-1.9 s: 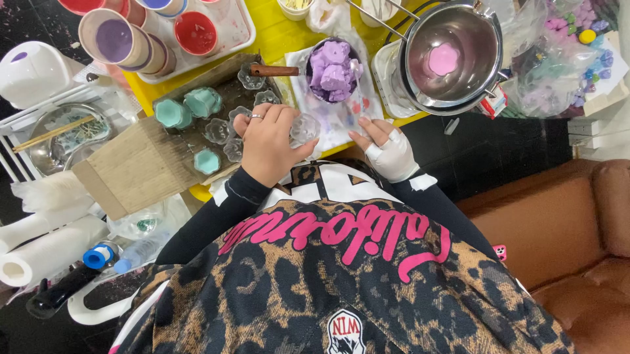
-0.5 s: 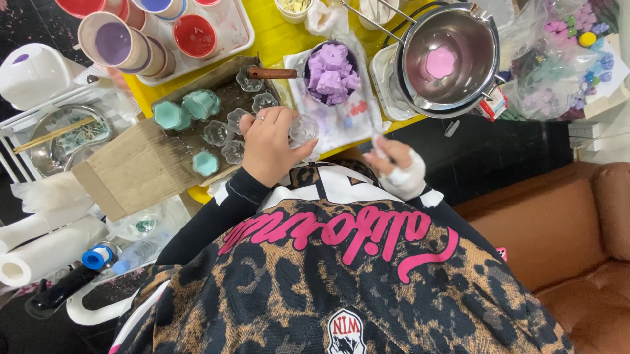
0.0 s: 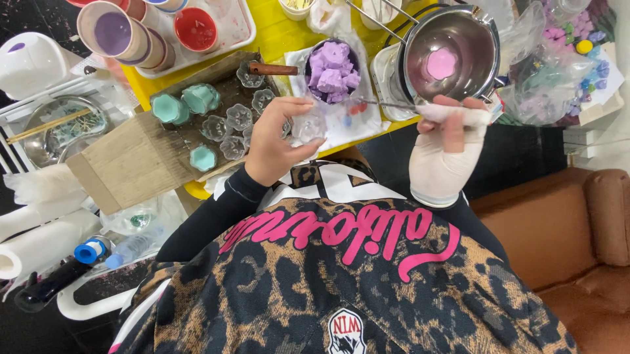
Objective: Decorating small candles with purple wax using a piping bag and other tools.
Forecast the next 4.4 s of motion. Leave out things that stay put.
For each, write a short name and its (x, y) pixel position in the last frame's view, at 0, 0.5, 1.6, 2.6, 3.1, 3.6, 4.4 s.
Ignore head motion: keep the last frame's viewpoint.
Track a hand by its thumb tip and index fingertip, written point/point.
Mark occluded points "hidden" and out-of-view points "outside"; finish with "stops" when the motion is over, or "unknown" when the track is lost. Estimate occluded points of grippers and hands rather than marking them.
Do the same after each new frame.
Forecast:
clear flower-shaped cup: (309, 126) (325, 130) (331, 108) (326, 108) (327, 111) (329, 112) (326, 106)
palette knife with white wrapped handle: (418, 108) (405, 153) (382, 129) (367, 131) (366, 135) (369, 133) (372, 134)
left hand: (319, 140)/(306, 111) (332, 158)/(332, 107) (346, 124)/(324, 91) (341, 117)/(314, 96) (339, 121)/(318, 99) (341, 124)/(321, 102) (338, 115)/(314, 98)
right hand: (460, 119)/(473, 101) (431, 175)/(446, 162) (398, 146)/(412, 145) (376, 159)/(390, 152) (379, 164)/(388, 155) (381, 158)/(393, 148) (383, 149)/(395, 147)

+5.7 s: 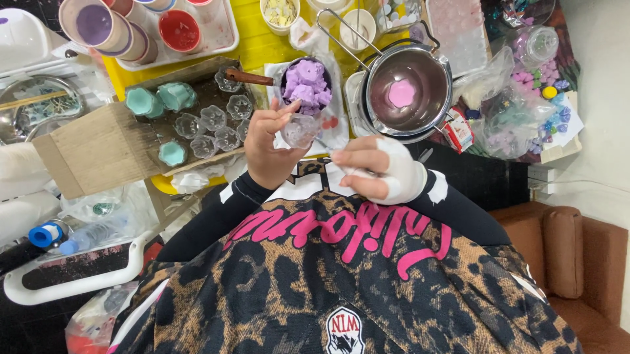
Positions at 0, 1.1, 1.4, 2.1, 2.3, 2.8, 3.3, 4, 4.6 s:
clear flower-shaped cup: (300, 130) (304, 131) (305, 133) (304, 133) (302, 131) (303, 129) (302, 128) (307, 143) (309, 145)
palette knife with white wrapped handle: (337, 156) (358, 136) (360, 131) (343, 146) stops
left hand: (312, 137)/(287, 121) (314, 139)/(299, 117) (313, 141)/(301, 120) (309, 139)/(301, 121) (304, 138)/(300, 120) (309, 138)/(301, 117) (306, 139)/(300, 114) (303, 159)/(315, 125) (308, 163)/(316, 129)
right hand: (341, 178)/(348, 179) (383, 137)/(392, 126) (383, 137)/(395, 126) (355, 152)/(363, 152) (362, 156)/(371, 157) (360, 155)/(370, 154) (360, 155)/(371, 152) (369, 155)/(370, 159) (365, 153)/(365, 156)

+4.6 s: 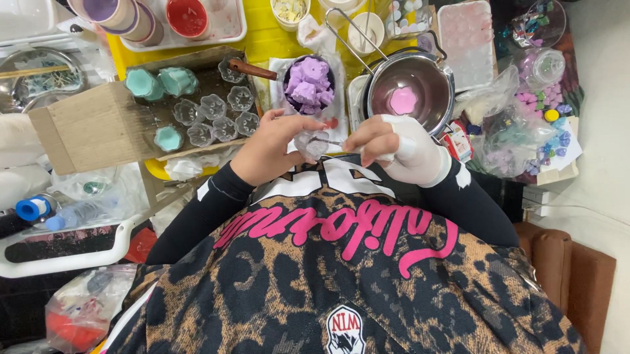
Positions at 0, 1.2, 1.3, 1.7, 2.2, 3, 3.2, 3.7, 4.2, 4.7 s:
clear flower-shaped cup: (312, 144) (189, 69) (193, 62) (207, 61) (205, 64) (216, 70) stops
palette knife with white wrapped handle: (349, 147) (392, 95) (398, 95) (416, 111) (432, 113) (422, 106) (421, 106) (422, 108) (418, 108) (447, 114)
left hand: (308, 162)/(320, 129) (215, 85)/(185, 61) (218, 77)/(190, 53) (220, 80)/(194, 53) (206, 78)/(193, 65) (277, 130)/(267, 97) (281, 137)/(267, 99) (285, 140)/(277, 103) (237, 115)/(240, 83) (306, 113)/(310, 87)
right hand: (368, 155)/(369, 157) (439, 80)/(444, 74) (443, 83)/(451, 77) (460, 104)/(468, 100) (477, 111)/(485, 108) (466, 102)/(473, 98) (465, 102)/(473, 98) (461, 103)/(470, 100) (460, 102)/(467, 98) (496, 116)/(500, 114)

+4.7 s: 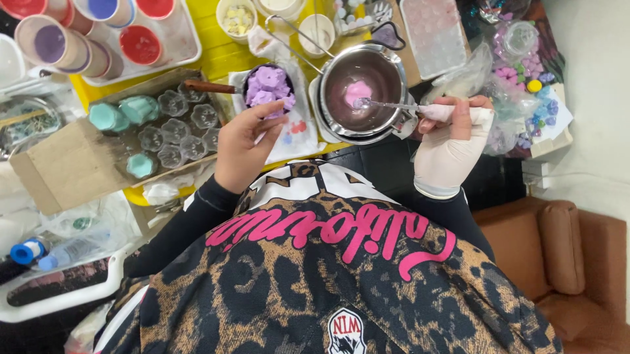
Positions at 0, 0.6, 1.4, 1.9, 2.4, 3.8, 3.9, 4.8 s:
palette knife with white wrapped handle: (420, 109) (451, 126) (456, 116) (458, 114) (449, 118) (356, 125) (349, 128) (337, 114)
pink flower-shaped candle: (357, 93) (357, 93) (374, 99) (386, 96) (391, 89) (292, 128) (292, 128) (314, 131)
left hand: (281, 128)/(281, 102) (347, 120)/(346, 96) (350, 116)/(346, 94) (356, 110)/(349, 87) (363, 105)/(357, 80) (290, 144)/(283, 126) (291, 142)/(283, 125) (281, 108)/(275, 95)
right hand: (467, 105)/(471, 102) (502, 129)/(503, 126) (506, 114)/(506, 112) (506, 114)/(506, 110) (494, 121)/(494, 117) (378, 118)/(392, 111) (365, 127)/(379, 119) (331, 120)/(333, 115)

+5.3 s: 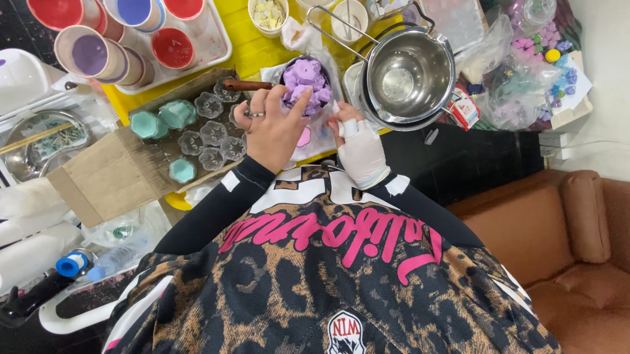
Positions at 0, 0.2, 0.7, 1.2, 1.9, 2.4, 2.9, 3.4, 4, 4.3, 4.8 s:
palette knife with white wrapped handle: (336, 107) (335, 107) (334, 108) (342, 122) (331, 91) (329, 90) (333, 88) (333, 91) (338, 102) (335, 106) (337, 111)
left hand: (303, 119)/(306, 92) (303, 117)/(308, 91) (304, 125)/(301, 98) (296, 121)/(295, 104) (309, 87)/(321, 85) (308, 99)/(307, 100) (301, 102)/(301, 101) (301, 103)/(299, 103) (309, 106)/(305, 100) (308, 108)/(304, 101) (302, 111)/(305, 101)
right hand: (333, 125)/(337, 115) (334, 129)/(333, 120) (342, 131)/(334, 124) (348, 140)/(349, 139) (340, 101)/(337, 96) (340, 88)/(343, 78) (346, 83)/(349, 74) (345, 89)/(350, 83) (355, 107)/(358, 108) (350, 113)/(354, 115) (351, 122)/(351, 121)

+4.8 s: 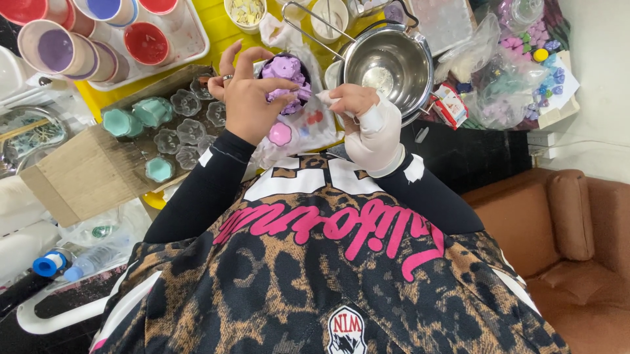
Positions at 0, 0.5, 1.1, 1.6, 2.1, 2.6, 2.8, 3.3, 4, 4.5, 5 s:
palette knife with white wrapped handle: (326, 97) (335, 96) (337, 98) (333, 99) (328, 87) (324, 103) (324, 104) (327, 106) (320, 108) (336, 104) (329, 112)
left hand: (292, 100)/(294, 90) (281, 92)/(269, 66) (275, 90)/(244, 53) (280, 94)/(237, 47) (292, 96)/(278, 45) (280, 94)/(276, 59) (278, 87)/(278, 64) (279, 84)/(280, 69) (286, 98)/(267, 57) (251, 71)/(236, 22) (241, 67)/(256, 44)
right hand: (341, 109)/(340, 106) (350, 106)/(357, 104) (352, 107)/(359, 106) (353, 108)/(352, 109) (338, 96)/(347, 98) (340, 115)/(347, 121) (342, 118)/(347, 125) (348, 121)/(351, 129) (335, 124)/(345, 136) (342, 115)/(356, 118) (336, 123)/(351, 119)

